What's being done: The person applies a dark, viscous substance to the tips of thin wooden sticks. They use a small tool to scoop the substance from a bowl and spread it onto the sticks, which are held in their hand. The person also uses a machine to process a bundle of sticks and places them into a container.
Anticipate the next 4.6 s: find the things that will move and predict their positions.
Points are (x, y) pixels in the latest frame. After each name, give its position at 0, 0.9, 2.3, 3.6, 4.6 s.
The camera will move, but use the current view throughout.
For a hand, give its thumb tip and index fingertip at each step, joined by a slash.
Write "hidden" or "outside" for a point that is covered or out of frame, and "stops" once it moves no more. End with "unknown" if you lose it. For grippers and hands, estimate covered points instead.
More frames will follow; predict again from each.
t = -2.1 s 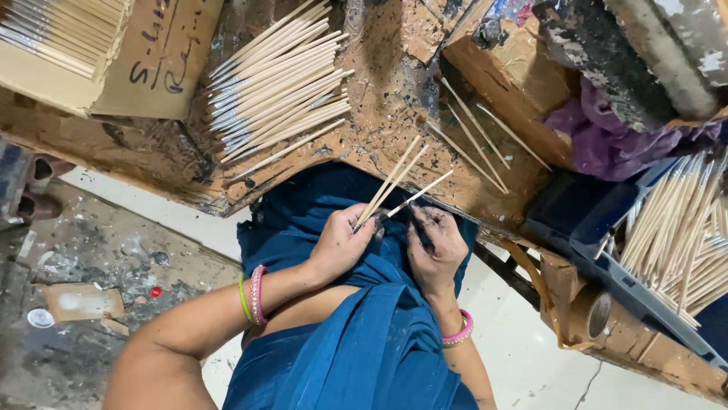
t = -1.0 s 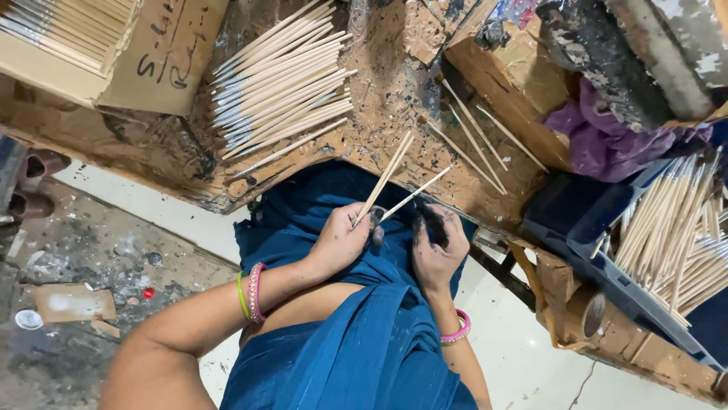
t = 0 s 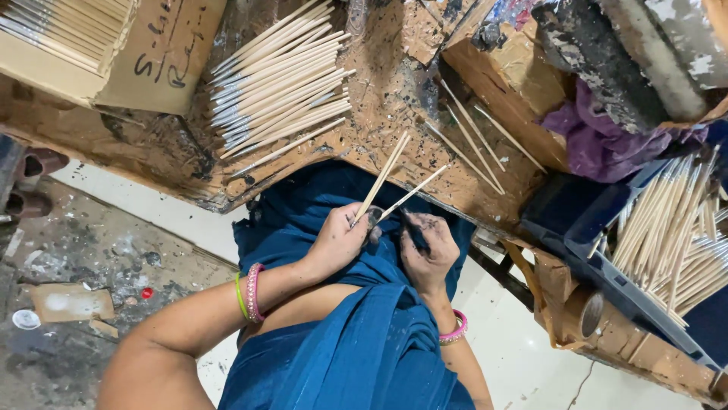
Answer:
small black-handled knife: (414, 231) (466, 239) (496, 229) (436, 240) (439, 239)
thin wooden paintbrush: (409, 195) (427, 228) (628, 231) stops
thin wooden paintbrush: (381, 181) (405, 211) (439, 217) (430, 208) (431, 207)
thin wooden paintbrush: (379, 179) (400, 209) (404, 204) stops
left hand: (370, 216)/(381, 219) (382, 239)/(392, 236) (384, 235)/(393, 230) stops
right hand: (408, 230)/(414, 216) (448, 234)/(459, 226) (478, 226)/(489, 218) (430, 233)/(437, 220) (429, 235)/(436, 220)

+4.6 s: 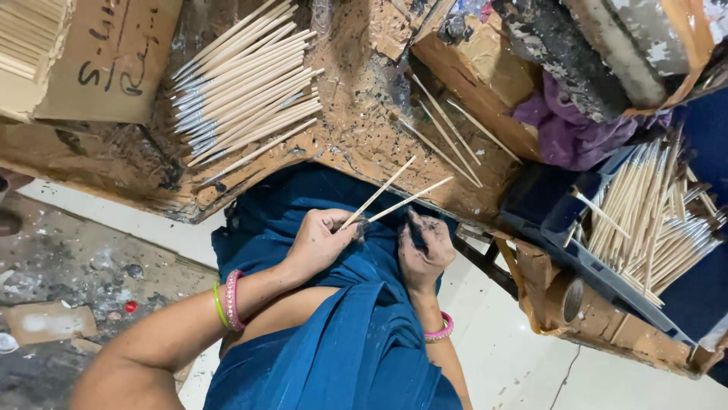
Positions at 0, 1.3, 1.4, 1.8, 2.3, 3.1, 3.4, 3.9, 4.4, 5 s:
small black-handled knife: (415, 232) (413, 240) (416, 236) (412, 241) (415, 245) (618, 312) (639, 293) (437, 241) (431, 240) (405, 250)
thin wooden paintbrush: (407, 200) (405, 214) (405, 213) (406, 212) (408, 215) (554, 245) hidden hidden hidden hidden
thin wooden paintbrush: (377, 195) (387, 208) (386, 206) (387, 206) (387, 209) (378, 207) (395, 201) (408, 214) stops
left hand: (357, 226)/(364, 227) (362, 233)/(364, 226) (362, 233)/(364, 227) (362, 234)/(363, 230) (363, 238)/(364, 232) (354, 241)/(370, 227) (359, 232)/(377, 221) (365, 234)/(378, 233) (366, 234)/(375, 232) (369, 236)/(379, 226)
right hand: (405, 228)/(411, 213) (405, 234)/(412, 221) (407, 233)/(414, 218) (407, 236)/(414, 222) (410, 239)/(417, 227) (599, 295)/(605, 291) (632, 284)/(651, 289) (427, 234)/(429, 225) (423, 232)/(428, 223) (396, 245)/(401, 231)

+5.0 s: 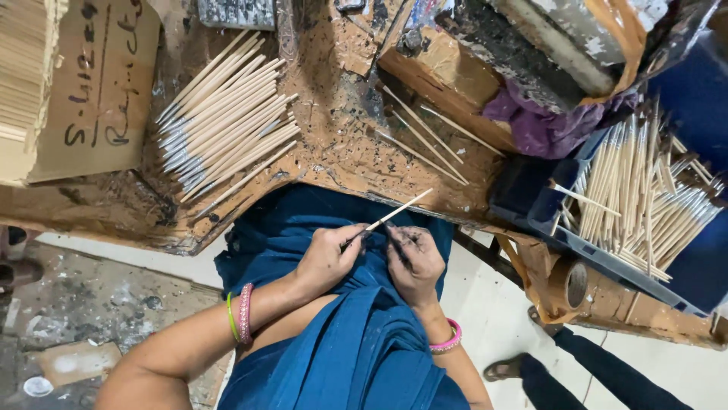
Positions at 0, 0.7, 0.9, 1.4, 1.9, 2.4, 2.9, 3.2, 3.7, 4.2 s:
small black-handled knife: (398, 247) (405, 244) (405, 245) (417, 241) (401, 249) (441, 222) (555, 235) (642, 246) (429, 175) (440, 186)
thin wooden paintbrush: (394, 213) (393, 216) (396, 216) (393, 210) (392, 210) (380, 197) (429, 256) (663, 192) hidden hidden
thin wooden paintbrush: (428, 145) (428, 145) (428, 145) (428, 145) (428, 145) (428, 145) (428, 145) (428, 145) (409, 138) (373, 190)
left hand: (362, 238)/(370, 227) (363, 238)/(371, 232) (363, 238)/(371, 235) (362, 234)/(370, 237) (359, 235)/(366, 240) (350, 233)/(362, 221) (374, 256)/(391, 245) (392, 161)/(406, 147) (376, 143)/(382, 132) (330, 218)/(340, 214)
right hand: (389, 244)/(391, 229) (394, 242)/(398, 228) (397, 242)/(400, 229) (406, 236)/(410, 228) (393, 244)/(396, 233) (429, 217)/(438, 202) (490, 262)/(479, 248) (641, 241)/(673, 217) (417, 179)/(429, 161) (425, 195)/(438, 179)

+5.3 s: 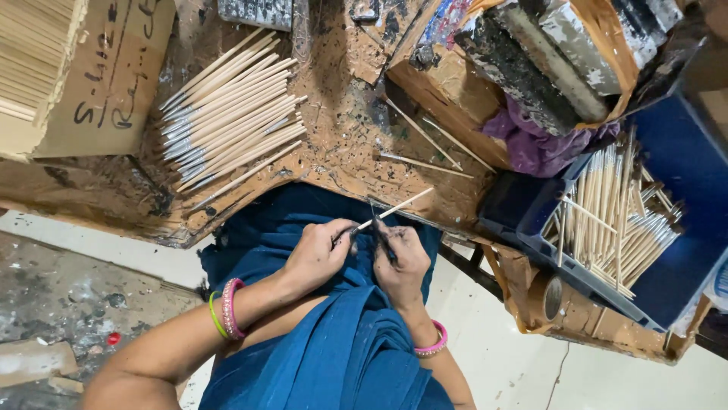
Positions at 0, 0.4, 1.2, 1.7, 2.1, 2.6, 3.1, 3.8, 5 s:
small black-handled knife: (382, 237) (416, 221) (415, 231) (412, 238) (379, 249) (412, 237) (423, 230) (402, 239) (414, 256)
thin wooden paintbrush: (392, 211) (391, 215) (392, 216) (396, 215) (394, 213) (393, 216) (394, 210) (396, 213) (288, 133)
left hand: (349, 236)/(358, 227) (351, 238)/(360, 231) (354, 242)/(362, 231) (355, 241)/(359, 229) (350, 240)/(358, 225) (353, 234)/(361, 226) (352, 232)/(361, 229) (354, 236)/(360, 225) (243, 184)/(252, 159)
right hand: (392, 235)/(392, 217) (409, 227)/(413, 219) (402, 234)/(403, 218) (413, 232)/(418, 220) (389, 242)/(393, 230) (407, 229)/(412, 216) (402, 232)/(407, 218) (407, 232)/(413, 221) (403, 250)/(409, 234)

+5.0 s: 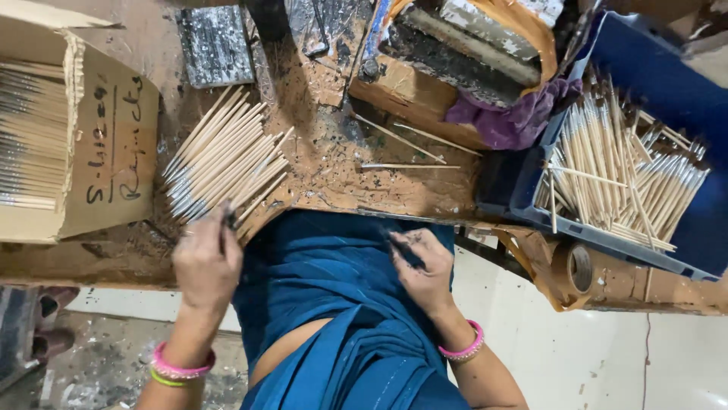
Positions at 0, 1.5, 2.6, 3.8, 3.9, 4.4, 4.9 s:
small black-handled knife: (406, 251) (394, 247) (420, 239) (405, 242) (404, 246) (476, 236) (479, 244)
thin wooden paintbrush: (407, 166) (411, 213) (410, 216) (408, 216) (408, 222) (407, 233) (404, 238)
left hand: (233, 224)/(234, 201) (367, 239)/(373, 230) (370, 239)/(379, 230) (367, 242)/(375, 231) (366, 242)/(374, 232) (358, 245)/(373, 232) (346, 244)/(365, 230)
right hand: (396, 248)/(395, 231) (402, 239)/(402, 222) (410, 239)/(413, 223) (410, 236)/(413, 219) (405, 244)/(406, 231) (462, 236)/(467, 227) (463, 239)/(465, 229)

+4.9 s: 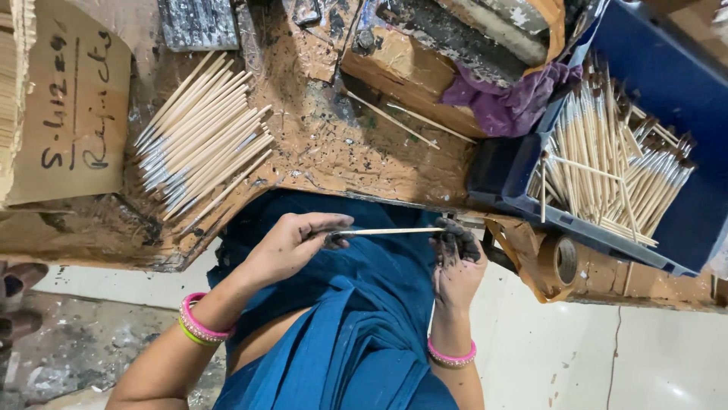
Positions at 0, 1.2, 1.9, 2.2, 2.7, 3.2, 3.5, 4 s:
small black-handled knife: (464, 241) (459, 238) (381, 231) (394, 226) (380, 231) (415, 214) (409, 220) (386, 232)
thin wooden paintbrush: (389, 231) (388, 229) (383, 206) stops
right hand: (449, 236)/(451, 226) (446, 233)/(449, 226) (387, 226)/(385, 208) (391, 222)/(393, 206) (384, 226)/(385, 214) (395, 219)/(396, 203) (396, 222)/(397, 207) (386, 224)/(388, 212)

